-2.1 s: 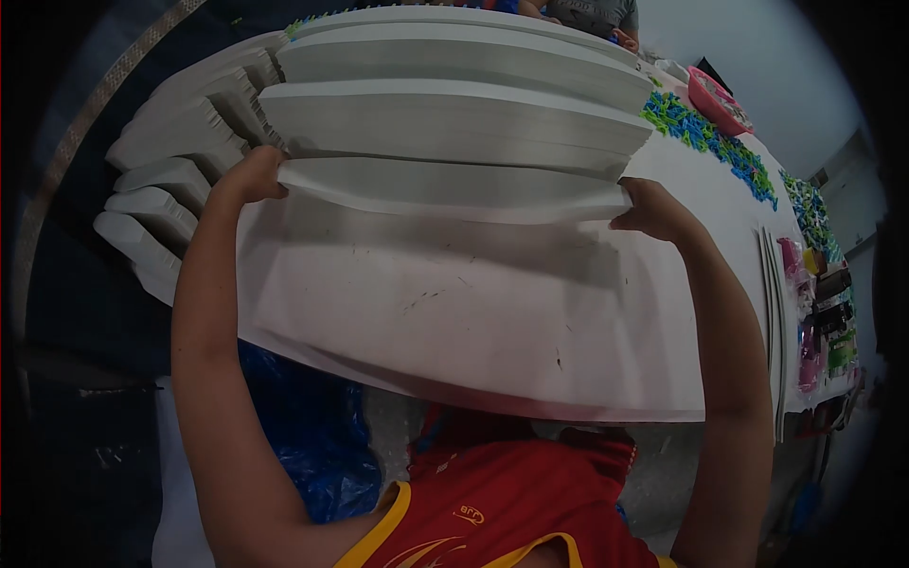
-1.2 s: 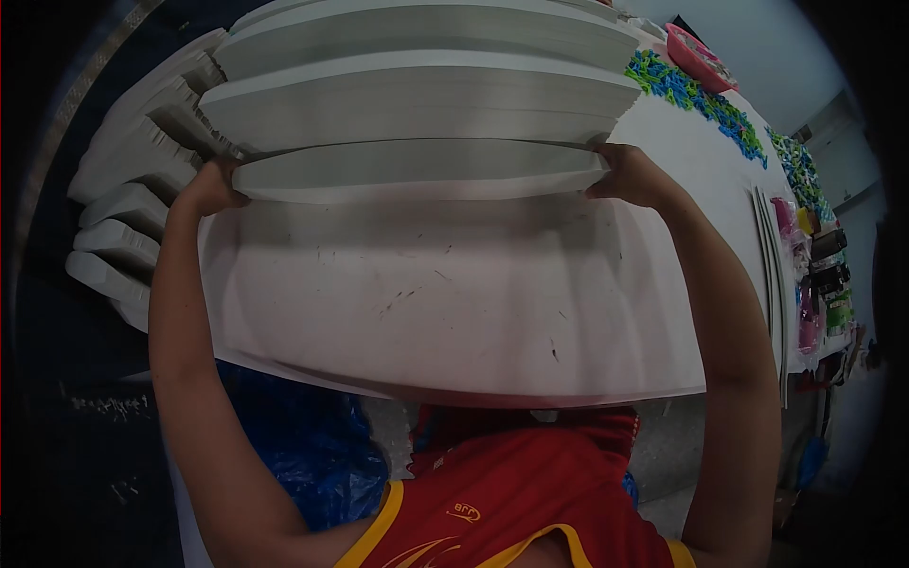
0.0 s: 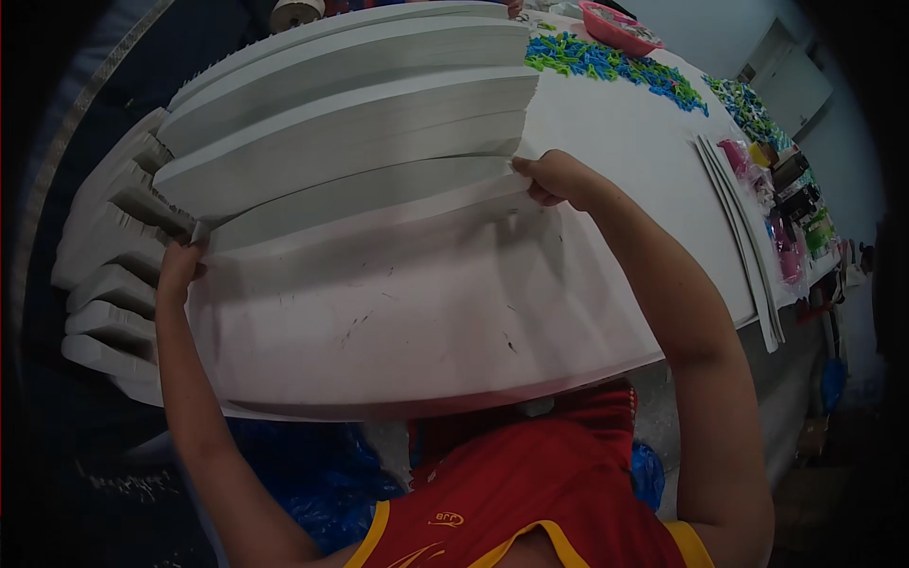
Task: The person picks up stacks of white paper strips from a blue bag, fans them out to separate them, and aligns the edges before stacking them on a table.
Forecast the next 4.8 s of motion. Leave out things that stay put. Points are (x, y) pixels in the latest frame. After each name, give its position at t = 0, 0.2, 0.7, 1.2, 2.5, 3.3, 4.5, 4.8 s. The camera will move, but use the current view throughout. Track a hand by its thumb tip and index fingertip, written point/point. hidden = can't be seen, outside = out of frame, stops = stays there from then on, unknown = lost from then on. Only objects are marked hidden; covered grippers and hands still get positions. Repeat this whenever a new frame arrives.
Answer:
stack of white paper strips: (355, 199) (359, 198) (371, 196) (400, 196) stops
bundle of white paper strips: (741, 234) (741, 234) (741, 234) (741, 234) (742, 231) (740, 225) (687, 231) (685, 232)
left hand: (205, 235)/(199, 235) (203, 235)/(200, 235) (200, 234)/(196, 233) (191, 227)/(179, 232) (692, 315)/(698, 314) (689, 319)/(691, 316) (687, 307)/(692, 299) (685, 306)/(691, 295)
right hand: (508, 160)/(526, 187) (508, 163)/(525, 191) (504, 165)/(525, 186) (578, 188)/(587, 174) (741, 265)/(758, 261) (748, 257)/(762, 252) (715, 280)/(722, 256) (704, 295)/(727, 246)

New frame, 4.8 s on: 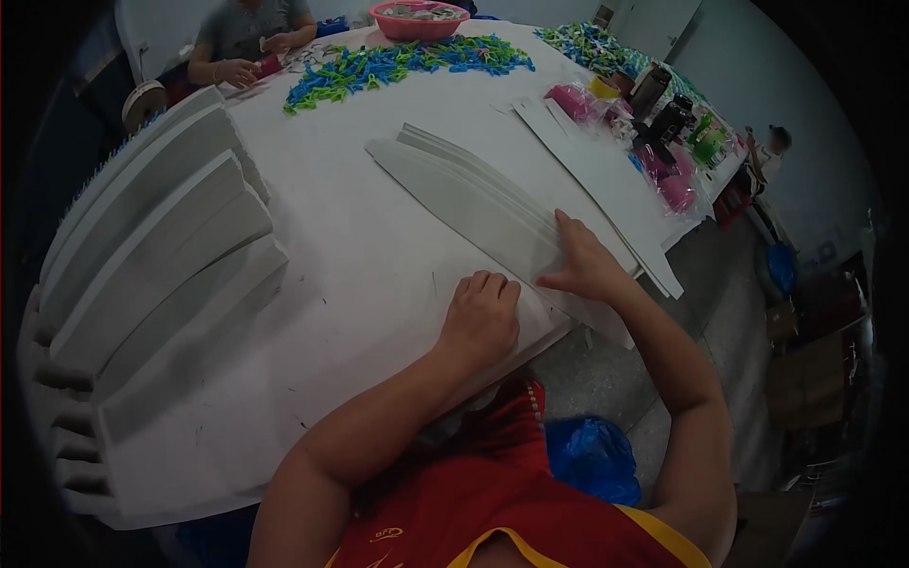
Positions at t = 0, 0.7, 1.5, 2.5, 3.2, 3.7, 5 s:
bundle of white paper strips: (497, 220) (504, 245) (500, 255) (495, 251) (492, 252) (485, 254) (477, 242)
thin bundle of white paper strips: (602, 187) (602, 187) (600, 178) (610, 175) (622, 189) (523, 226) hidden
left hand: (508, 312)/(512, 297) (507, 310)/(521, 264) (506, 306)/(523, 261) (505, 308)/(523, 262) (506, 306)/(523, 263) (504, 306)/(521, 263) (505, 294)/(511, 261)
right hand: (544, 282)/(559, 214) (528, 291)/(530, 243) (592, 213)/(620, 197) (609, 214)/(636, 196) (618, 202)/(617, 193) (527, 230)/(515, 218) (523, 301)/(525, 234)

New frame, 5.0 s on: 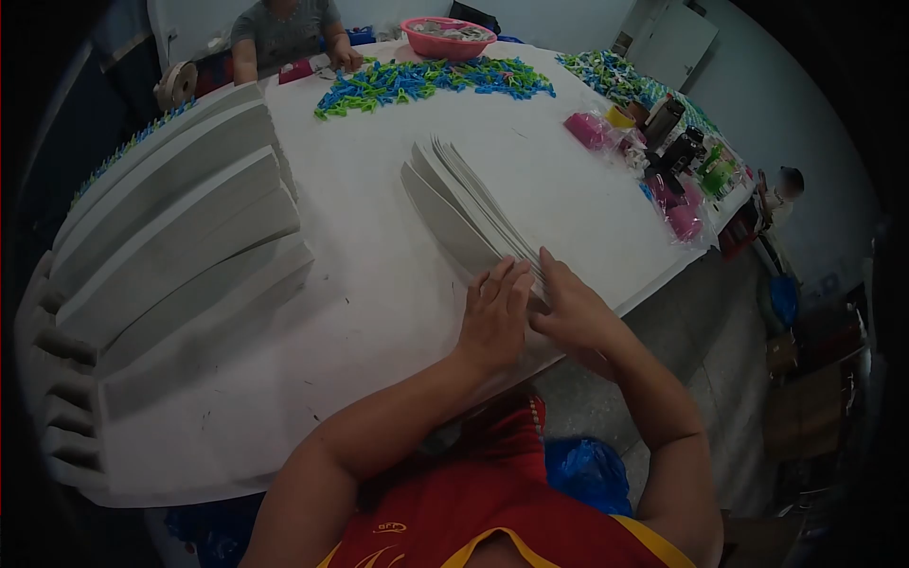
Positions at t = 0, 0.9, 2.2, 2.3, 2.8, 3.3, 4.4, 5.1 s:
bundle of white paper strips: (500, 256) (369, 411) (300, 400) (300, 395) (303, 404) (280, 407) (174, 309) (181, 303)
left hand: (519, 307)/(528, 277) (327, 464)/(293, 420) (197, 478)/(166, 435) (197, 478)/(168, 438) (193, 479)/(163, 441) (183, 477)/(158, 443) (86, 350)/(91, 351) (74, 358)/(85, 348)
right hand: (536, 314)/(541, 252) (461, 416)/(426, 379) (436, 351)/(423, 282) (439, 348)/(428, 283) (445, 348)/(444, 282) (453, 338)/(439, 295) (266, 222)/(294, 223) (302, 255)/(290, 216)

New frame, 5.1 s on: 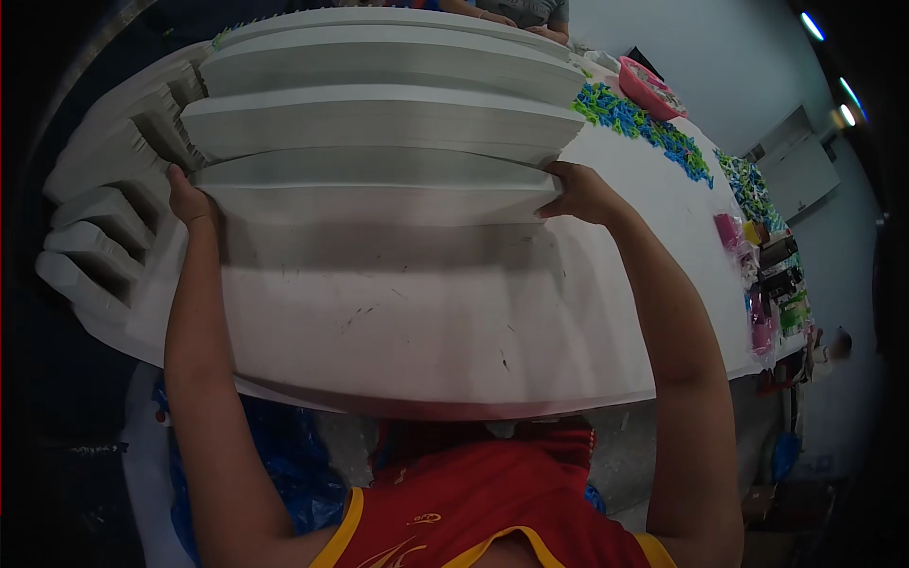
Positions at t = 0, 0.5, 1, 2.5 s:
bundle of white paper strips: (372, 182) (377, 184) (382, 182) (462, 197)
left hand: (170, 166)/(186, 165) (174, 165)/(187, 162) (168, 169)/(186, 163) (330, 197)/(325, 185)
right hand: (542, 214)/(538, 175) (551, 216)/(543, 181) (557, 209)/(549, 189) (666, 391)/(668, 381)

